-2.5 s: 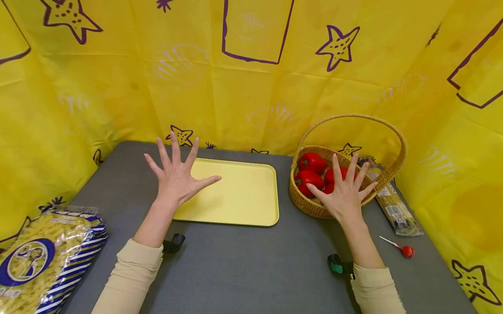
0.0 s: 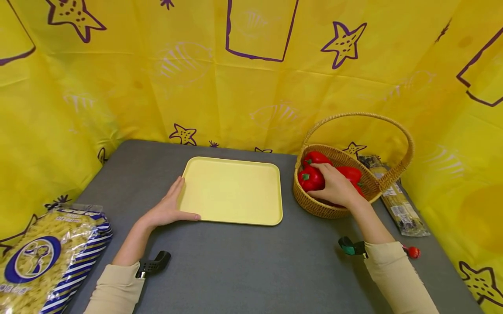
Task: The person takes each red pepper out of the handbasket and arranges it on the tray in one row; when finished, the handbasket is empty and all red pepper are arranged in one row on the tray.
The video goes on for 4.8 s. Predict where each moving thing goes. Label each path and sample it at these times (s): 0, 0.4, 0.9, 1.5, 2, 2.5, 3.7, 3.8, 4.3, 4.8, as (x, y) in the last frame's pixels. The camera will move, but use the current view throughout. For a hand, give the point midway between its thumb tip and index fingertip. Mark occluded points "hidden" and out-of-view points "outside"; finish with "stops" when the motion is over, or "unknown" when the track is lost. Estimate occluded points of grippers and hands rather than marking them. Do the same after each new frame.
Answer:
red bell pepper: (312, 179) (315, 174) (314, 170) (294, 164) (269, 170) (252, 173) (217, 175) (214, 175) (200, 175) (194, 174)
right hand: (308, 179) (312, 173) (312, 167) (293, 161) (268, 167) (250, 170) (214, 172) (211, 171) (198, 171) (192, 171)

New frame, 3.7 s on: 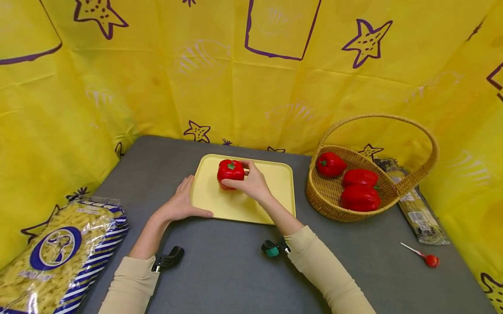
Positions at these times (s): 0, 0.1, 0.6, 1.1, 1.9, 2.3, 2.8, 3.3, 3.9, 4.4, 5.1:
red bell pepper: (231, 174) (228, 173) (215, 172) (208, 171) (204, 171) stops
right hand: (228, 170) (225, 169) (213, 169) (206, 168) (201, 170) (201, 172) (210, 167) (225, 169) (245, 172) (264, 174) (301, 173)

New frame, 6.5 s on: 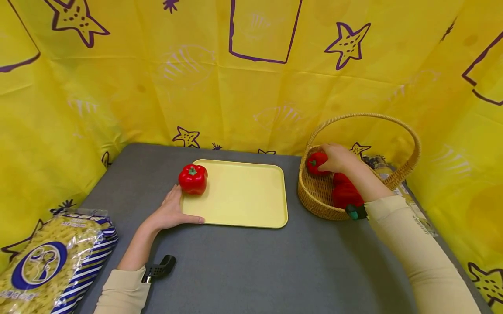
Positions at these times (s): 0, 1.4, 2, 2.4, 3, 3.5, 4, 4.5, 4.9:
red bell pepper: (318, 163) (318, 163) (319, 162) (319, 165) (319, 169) (315, 167) (301, 168) (286, 171) (276, 173)
right hand: (318, 158) (316, 161) (317, 162) (317, 164) (320, 167) (316, 166) (301, 166) (286, 169) (275, 172)

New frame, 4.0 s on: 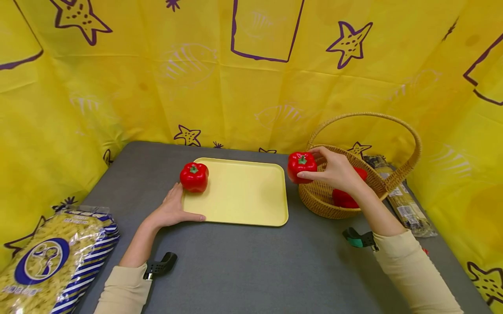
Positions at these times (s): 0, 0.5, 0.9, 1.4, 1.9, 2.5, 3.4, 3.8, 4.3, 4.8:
red bell pepper: (302, 167) (287, 169) (277, 172) (260, 174) (245, 177) (229, 178) (221, 178) stops
right hand: (302, 164) (287, 167) (276, 170) (259, 172) (243, 176) (228, 175) (219, 175) (218, 177) (218, 175) (225, 177)

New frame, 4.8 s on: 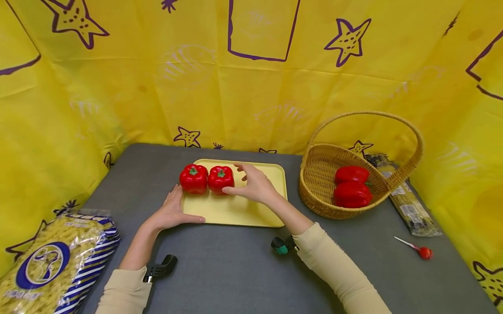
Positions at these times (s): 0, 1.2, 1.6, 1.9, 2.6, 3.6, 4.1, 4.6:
red bell pepper: (352, 194) (352, 194) (352, 194) (352, 194) (351, 193) (346, 191) (338, 190) (334, 186)
right hand: (225, 178) (290, 176) (323, 177) (342, 180) (352, 188) (337, 193) (335, 191) (333, 186)

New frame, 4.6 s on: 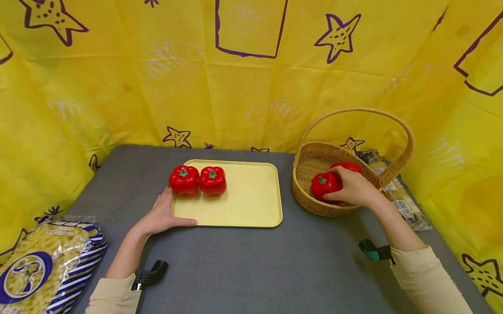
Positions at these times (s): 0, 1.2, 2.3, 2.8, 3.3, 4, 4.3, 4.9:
red bell pepper: (326, 186) (314, 170) (270, 178) (260, 181) (252, 182) (242, 180) stops
right hand: (325, 184) (315, 170) (270, 178) (259, 181) (251, 181) (241, 179) stops

